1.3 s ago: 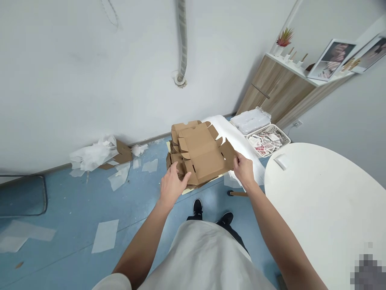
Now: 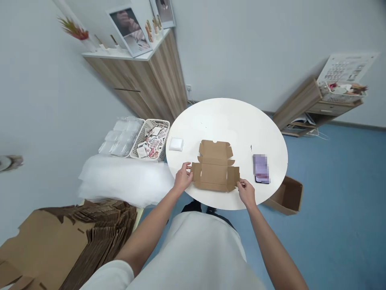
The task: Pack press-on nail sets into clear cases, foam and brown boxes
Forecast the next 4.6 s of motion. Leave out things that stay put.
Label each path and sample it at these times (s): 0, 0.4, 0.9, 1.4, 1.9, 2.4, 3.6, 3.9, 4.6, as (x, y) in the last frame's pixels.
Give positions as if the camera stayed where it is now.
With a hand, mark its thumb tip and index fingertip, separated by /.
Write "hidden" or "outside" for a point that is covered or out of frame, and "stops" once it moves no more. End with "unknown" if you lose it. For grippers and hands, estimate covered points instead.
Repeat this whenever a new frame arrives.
left hand: (191, 174)/(191, 165) (195, 168)/(196, 161) (205, 189)/(208, 180) (207, 183)/(212, 178) (211, 182)/(214, 163) (210, 181)/(213, 164) (195, 178)/(193, 171) (197, 176)/(194, 171) (201, 174)/(199, 171)
right hand: (238, 183)/(237, 184) (237, 183)/(237, 183) (236, 163)/(242, 159) (234, 158)/(232, 156) (236, 163)/(233, 165) (224, 179)/(227, 162) unknown

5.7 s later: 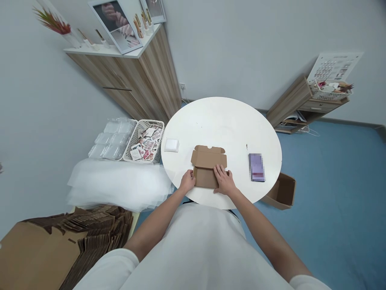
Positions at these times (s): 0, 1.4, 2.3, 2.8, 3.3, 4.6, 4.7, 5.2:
brown cardboard mailer box: (208, 169) (211, 167) (214, 167) (213, 167) (213, 166) (216, 165) (218, 163) (220, 161)
left hand: (194, 178)/(194, 173) (204, 189)/(202, 163) (205, 187)/(202, 162) (205, 187)/(203, 163) (206, 187)/(203, 163) (205, 184)/(203, 170) (207, 182)/(205, 168) (208, 181)/(206, 167)
right hand: (214, 192)/(214, 168) (220, 188)/(218, 166) (231, 177)/(233, 171) (229, 179)/(234, 168) (225, 176)/(229, 169) (229, 179)/(229, 175) (230, 177)/(230, 173) (233, 176)/(232, 173)

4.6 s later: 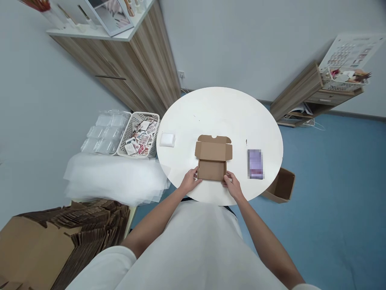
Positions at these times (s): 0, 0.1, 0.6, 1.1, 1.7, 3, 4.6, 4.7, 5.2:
white foam-wrapped nail case: (167, 139) (167, 139) (167, 139) (167, 139) (166, 140) (212, 164) stops
left hand: (201, 180)/(200, 166) (203, 178)/(201, 164) (204, 177)/(202, 163) (185, 172)/(184, 163) (165, 145)/(160, 137) (206, 167)/(207, 163) (195, 144)/(199, 148) (193, 143)/(201, 149) (194, 147)/(204, 149)

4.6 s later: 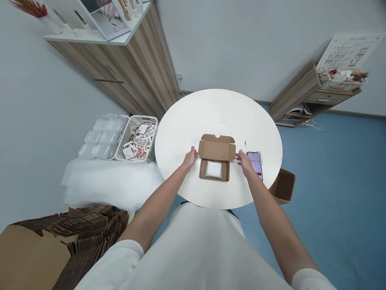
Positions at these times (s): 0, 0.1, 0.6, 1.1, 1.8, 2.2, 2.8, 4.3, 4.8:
brown cardboard mailer box: (216, 160) (216, 159) (215, 159) (213, 168) (214, 172) (214, 172) (213, 173) (214, 164) (215, 165)
left hand: (193, 147)/(198, 151) (191, 146)/(200, 151) (192, 150)/(203, 152) (194, 156)/(201, 157) (202, 174)/(197, 170) (201, 176)/(197, 170) (198, 188)/(202, 170) (202, 165)/(202, 156) (203, 162)/(202, 156)
right hand: (241, 151)/(237, 151) (243, 149)/(233, 151) (241, 152)/(231, 150) (240, 162)/(228, 161) (228, 178)/(232, 171) (227, 179)/(230, 173) (227, 191)/(225, 175) (230, 159)/(230, 167) (231, 160)/(229, 169)

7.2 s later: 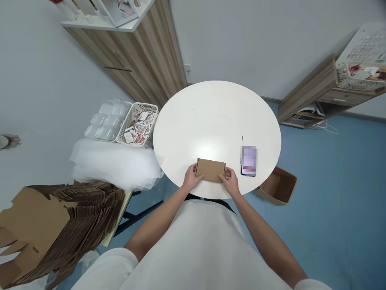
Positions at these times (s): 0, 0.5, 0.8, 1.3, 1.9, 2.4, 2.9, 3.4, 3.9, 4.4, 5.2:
brown cardboard mailer box: (210, 170) (210, 171) (219, 174) (288, 199) (274, 186) (274, 186) hidden hidden hidden hidden hidden
card of press-on nails: hidden hidden hidden hidden hidden hidden hidden hidden (136, 129) (141, 130) (176, 153)
left hand: (203, 175)/(198, 164) (201, 174)/(197, 163) (208, 175)/(207, 162) (278, 197)/(276, 180) (317, 201)/(315, 187) (234, 175)/(233, 165) (162, 177)/(162, 169) (144, 166)/(144, 162) (136, 133)/(136, 131) (139, 132)/(138, 128) (170, 155)/(171, 157)
right hand: (221, 175)/(226, 168) (220, 176)/(225, 169) (230, 183)/(237, 175) (303, 213)/(305, 209) (337, 220)/(338, 216) (258, 176)/(257, 170) (175, 167)/(176, 165) (158, 153)/(158, 152) (140, 134)/(143, 131) unknown

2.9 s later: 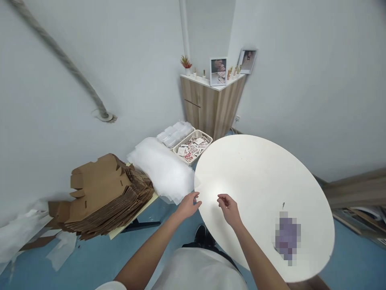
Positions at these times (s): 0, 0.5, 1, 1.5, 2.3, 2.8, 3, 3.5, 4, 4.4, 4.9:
card of press-on nails: hidden hidden (191, 149) (193, 151) (224, 187) (225, 191) (216, 186) (205, 175) (205, 175) (206, 173) (206, 172)
left hand: (202, 202)/(201, 194) (190, 184)/(188, 179) (191, 152)/(190, 150) (192, 152)/(191, 149) (218, 186)/(217, 188) (219, 191)/(217, 192) (211, 185)/(211, 185) (201, 179)/(204, 173) (200, 178)/(204, 172) (198, 181)/(203, 177) (198, 179)/(203, 173)
right hand: (220, 200)/(218, 198) (205, 178)/(204, 177) (193, 155)/(195, 153) unknown

